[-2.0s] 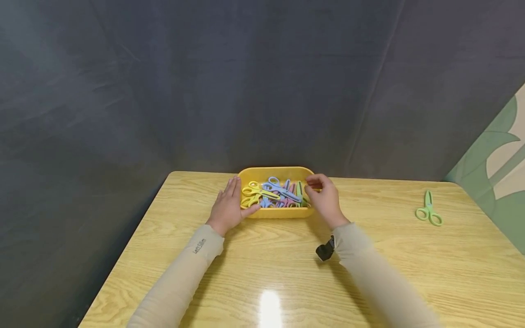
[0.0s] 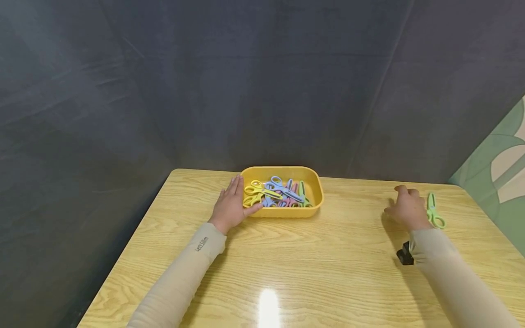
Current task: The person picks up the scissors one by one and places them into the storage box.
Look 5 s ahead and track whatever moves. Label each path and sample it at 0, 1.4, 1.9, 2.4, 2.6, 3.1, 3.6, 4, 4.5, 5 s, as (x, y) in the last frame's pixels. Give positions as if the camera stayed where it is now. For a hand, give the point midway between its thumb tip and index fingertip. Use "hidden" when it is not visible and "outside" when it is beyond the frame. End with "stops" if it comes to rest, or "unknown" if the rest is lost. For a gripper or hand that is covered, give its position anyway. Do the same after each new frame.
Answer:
light green scissors: (431, 210) hidden hidden hidden (429, 210) (424, 210) (421, 210) (420, 209) (409, 200) (386, 190)

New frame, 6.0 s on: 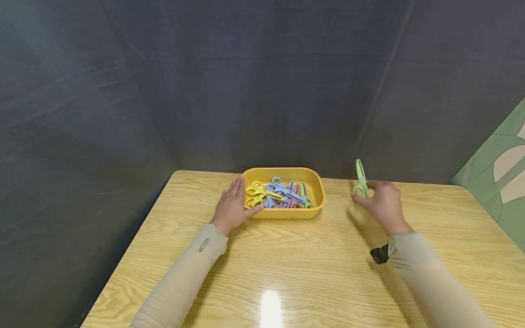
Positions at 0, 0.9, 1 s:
light green scissors: (363, 180) (334, 178) hidden
right hand: (365, 190) (341, 188) unknown

